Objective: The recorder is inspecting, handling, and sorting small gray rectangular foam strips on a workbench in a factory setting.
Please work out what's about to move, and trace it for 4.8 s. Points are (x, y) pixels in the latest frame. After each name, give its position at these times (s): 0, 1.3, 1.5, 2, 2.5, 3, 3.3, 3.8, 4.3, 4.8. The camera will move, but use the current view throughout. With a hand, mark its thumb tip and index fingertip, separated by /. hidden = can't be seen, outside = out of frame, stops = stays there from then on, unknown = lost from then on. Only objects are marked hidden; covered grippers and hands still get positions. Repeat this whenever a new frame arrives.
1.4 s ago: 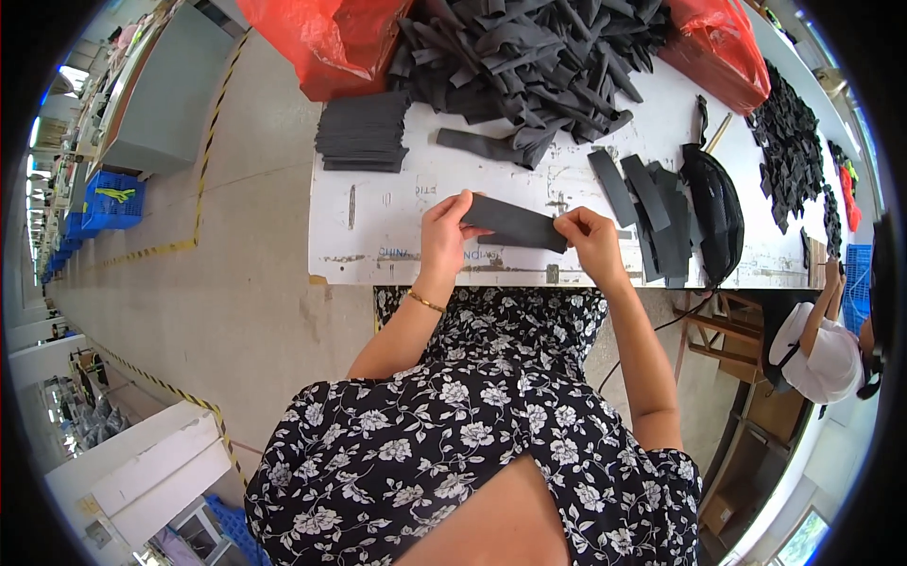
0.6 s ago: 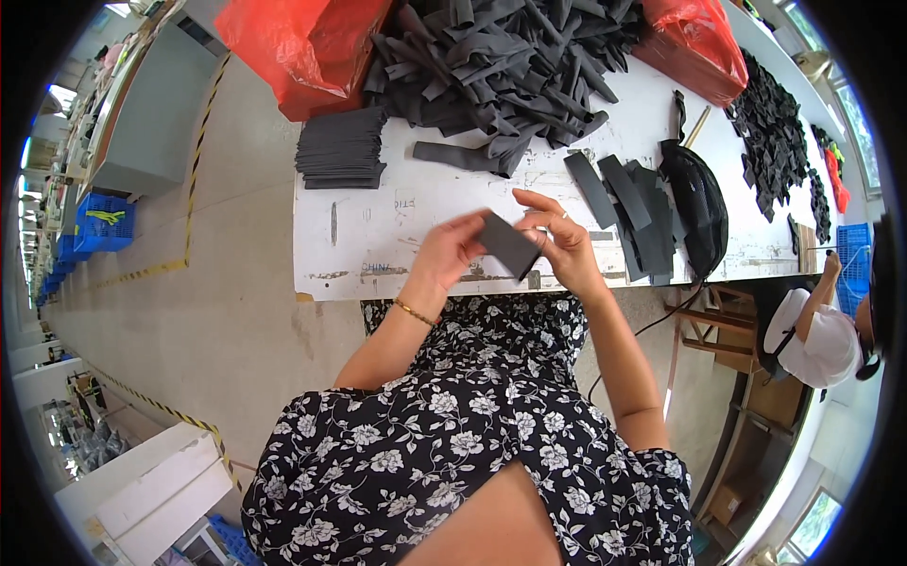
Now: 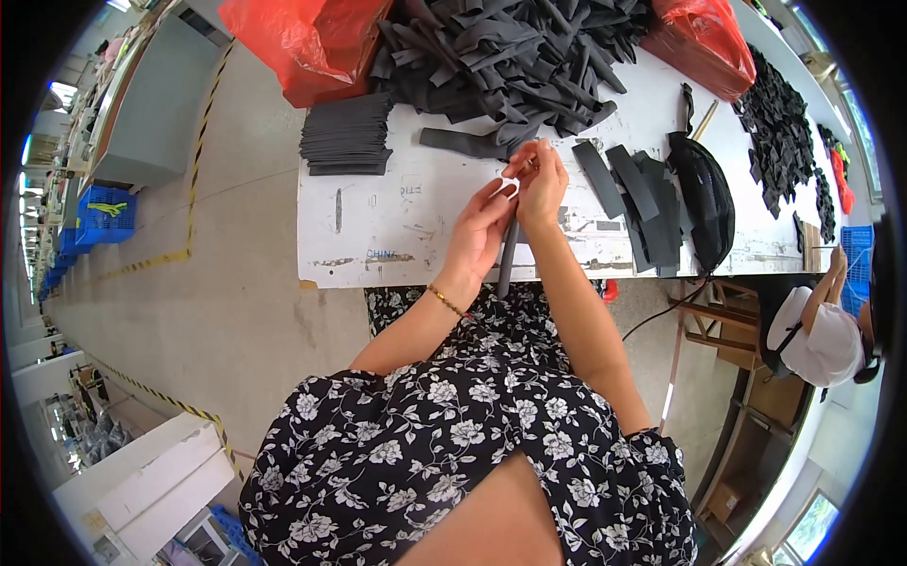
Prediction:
gray fabric sleeve: (507, 255) (462, 196) (457, 203) (460, 204) (440, 193) (452, 192) (492, 187) (506, 234) stops
gray fabric sleeve: (461, 143) (461, 143) (461, 143) (461, 143) (461, 143) (461, 143) (461, 143) (461, 143) (468, 158) (470, 165)
flat dark insert strip: (598, 180) (598, 180) (598, 180) (598, 180) (598, 180) (598, 180) (598, 180) (598, 180) (594, 163) (546, 202)
left hand: (501, 200)/(501, 181) (464, 148)/(487, 143) (465, 151)/(489, 163) (467, 155)/(490, 166) (423, 143)/(448, 151) (417, 146)/(446, 140) (415, 156)/(446, 156) (448, 160)/(444, 151) (448, 161)/(440, 160) (463, 173)/(463, 163)
right hand: (543, 143)/(523, 148) (503, 205)/(495, 219) (498, 211)/(491, 225) (499, 212)/(492, 224) (500, 211)/(493, 223) (500, 215)/(510, 196) (535, 211)/(541, 192) (557, 220)/(577, 205) (609, 179)/(604, 167) (542, 221)/(560, 215)

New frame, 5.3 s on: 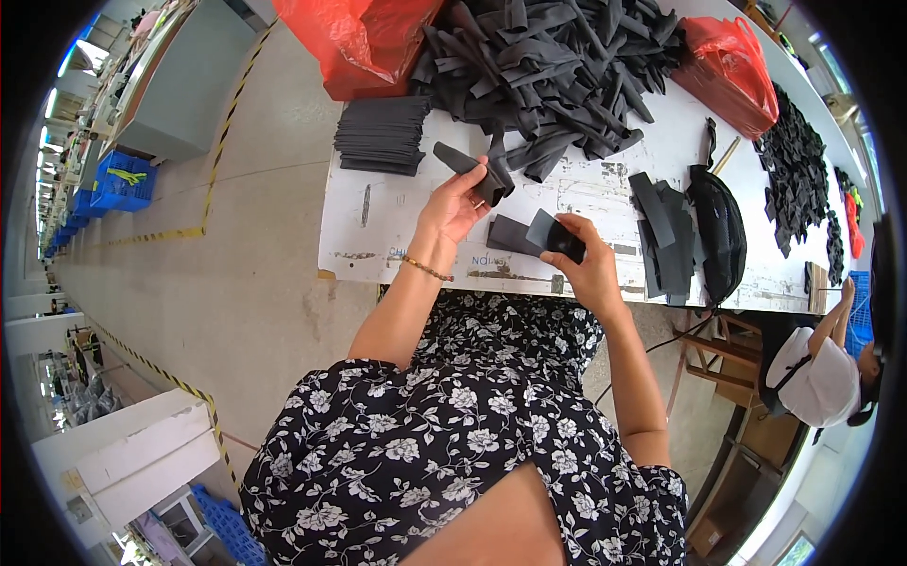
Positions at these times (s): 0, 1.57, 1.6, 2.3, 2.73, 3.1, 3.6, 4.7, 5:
gray fabric sleeve: (469, 168) (475, 162) (473, 161) (485, 165) (483, 164) (487, 164) (480, 143) (521, 168) (508, 165)
flat dark insert strip: (554, 235) (531, 225) (530, 221) hidden hidden hidden hidden hidden hidden
left hand: (480, 167)/(482, 165) (518, 171)/(541, 174) (523, 173)/(545, 177) (503, 148)/(527, 147) (505, 150)/(528, 147) (503, 147)/(528, 145) (481, 124)/(511, 115) (467, 134)/(480, 130) (453, 132)/(468, 128)
right hand: (546, 254)/(561, 220) (529, 232)/(538, 206) (526, 228)/(535, 201) (551, 210)/(555, 207) (550, 207)/(551, 203) (545, 207)/(549, 197) (556, 166)/(545, 167) (548, 194)/(556, 174) (582, 192)/(579, 183)

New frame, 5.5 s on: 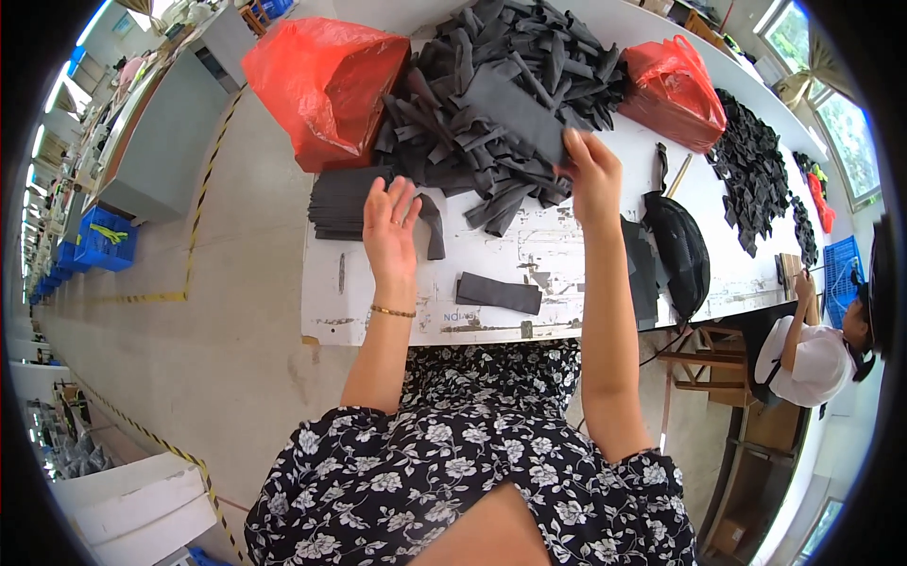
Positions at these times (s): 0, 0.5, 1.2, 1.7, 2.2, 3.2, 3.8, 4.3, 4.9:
gray fabric sleeve: (519, 116) (512, 272) (498, 295) stops
gray fabric sleeve: (432, 226) (432, 226) (488, 256) (490, 257) (472, 249) (453, 241) (442, 232) (445, 234) (428, 222)
flat dark insert strip: (611, 245) (611, 245) (611, 245) (611, 245) (611, 245) (593, 229) (526, 260) (516, 256) (501, 247)
left hand: (381, 194)/(385, 182) (429, 215)/(422, 225) (477, 251)/(488, 252) (481, 261)/(484, 259) (459, 251)/(461, 251) (446, 237)/(458, 237) (443, 222)/(451, 222) (452, 223)/(459, 224) (460, 223)/(461, 213)
right hand: (571, 131)/(556, 139) (550, 265)/(549, 272) (513, 233)/(516, 220) (518, 258)/(525, 248) (543, 239)/(545, 239) (596, 246)/(599, 240) (526, 283)/(538, 263) (520, 265)/(508, 247) (507, 265)/(508, 230)

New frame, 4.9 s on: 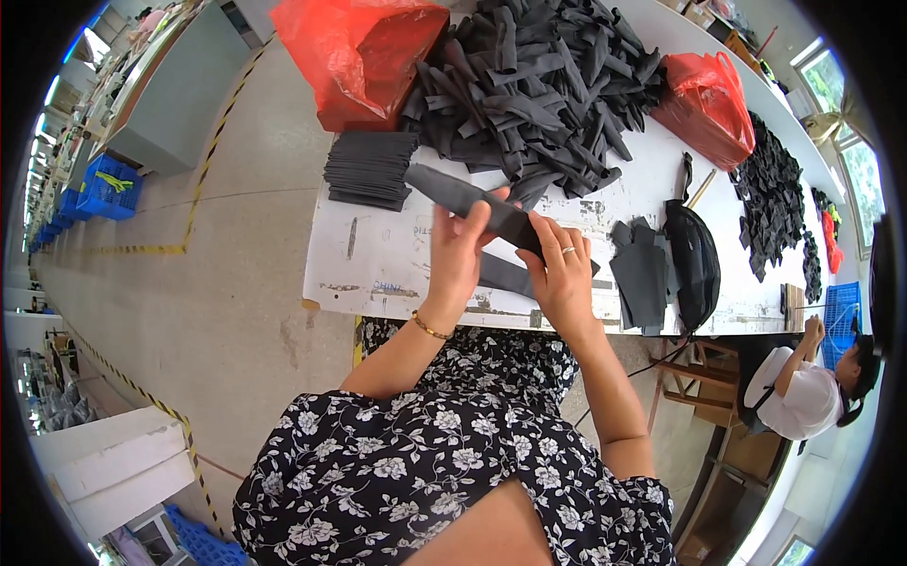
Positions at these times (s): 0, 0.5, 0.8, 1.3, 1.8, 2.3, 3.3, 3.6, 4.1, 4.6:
gray fabric sleeve: (456, 195) (463, 203) (467, 208) (470, 207) (468, 209) (468, 208) (480, 218) (479, 206) (476, 207) (515, 266)
flat dark insert strip: (524, 231) (518, 249) (521, 243) hidden hidden hidden hidden hidden hidden hidden
left hand: (485, 200)/(485, 190) (499, 202)/(518, 204) (506, 203)/(529, 207) (479, 186)/(501, 177) (486, 188)/(507, 184) unknown
right hand: (526, 250)/(534, 214) (520, 256)/(529, 234) (520, 253)/(528, 235) (530, 242)/(536, 239) (533, 238)/(535, 236) (528, 238)/(532, 235) (531, 226)/(538, 222) (523, 231)/(537, 211) (534, 213)/(528, 206) (560, 265)/(556, 273)

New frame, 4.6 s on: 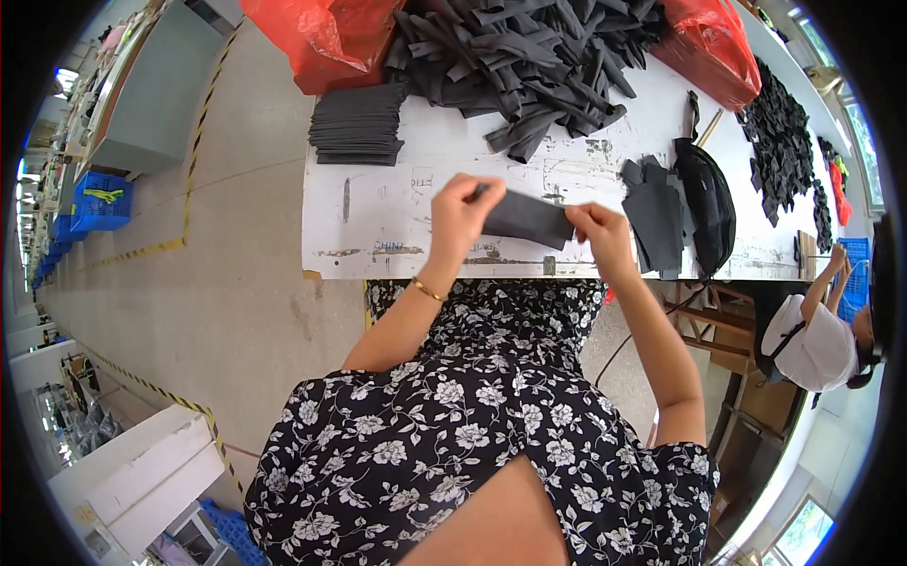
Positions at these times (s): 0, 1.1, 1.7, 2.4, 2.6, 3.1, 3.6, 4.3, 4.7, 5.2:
gray fabric sleeve: (522, 214) (529, 231) stops
gray fabric sleeve: hidden (524, 149) (471, 148) (477, 149) stops
flat dark insert strip: hidden (633, 206) (564, 204) (545, 191) (546, 186) (556, 178) (558, 176) (555, 173) (552, 177) (551, 180)
left hand: (498, 185)/(495, 191) (514, 157)/(510, 158) (484, 147)/(485, 139) (489, 143)/(496, 140) (491, 145)/(499, 142) (500, 145)/(504, 129) (505, 146)/(507, 132) (534, 160)/(501, 119) (538, 168)/(505, 125) (542, 167)/(510, 127)
right hand: (570, 210)/(567, 219) (633, 230)/(635, 225) (567, 228)/(580, 209) (552, 206)/(548, 182) (560, 200)/(555, 179) (575, 193)/(568, 173) (578, 191)/(570, 173) (565, 188)/(567, 168) (559, 194)/(564, 169) (555, 193)/(560, 171)

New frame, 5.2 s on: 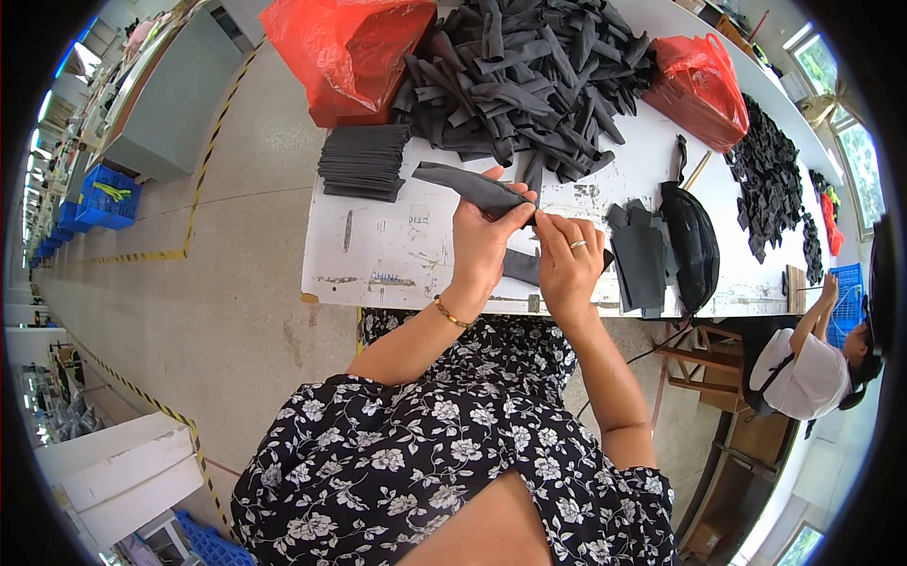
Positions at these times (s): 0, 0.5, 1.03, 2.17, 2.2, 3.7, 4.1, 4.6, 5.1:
gray fabric sleeve: (473, 188) (470, 177) (460, 189) (464, 191) (464, 191) (508, 246) (511, 268) stops
gray fabric sleeve: (533, 171) (533, 171) (533, 171) (533, 171) (533, 171) (533, 171) (533, 171) (543, 202) (506, 201)
flat dark insert strip: (536, 221) (522, 245) (517, 236) hidden hidden hidden hidden hidden hidden
flat dark insert strip: hidden hidden hidden hidden hidden hidden hidden (612, 249) (525, 207)
left hand: (528, 209)/(501, 172) (525, 194)/(538, 198) (501, 188)/(522, 189) (481, 176)/(505, 169) (481, 177)/(504, 169) (476, 213)/(482, 206) (522, 215)/(510, 207) (533, 193)/(528, 195) (487, 187)/(491, 184)
right hand: (540, 233)/(543, 212) (516, 248)/(525, 233) (517, 247)/(523, 230) (525, 224)/(526, 219) (525, 225)/(525, 219) (549, 247)/(549, 248) (609, 244)/(620, 243) (613, 273)/(615, 267) (534, 229)/(529, 203)

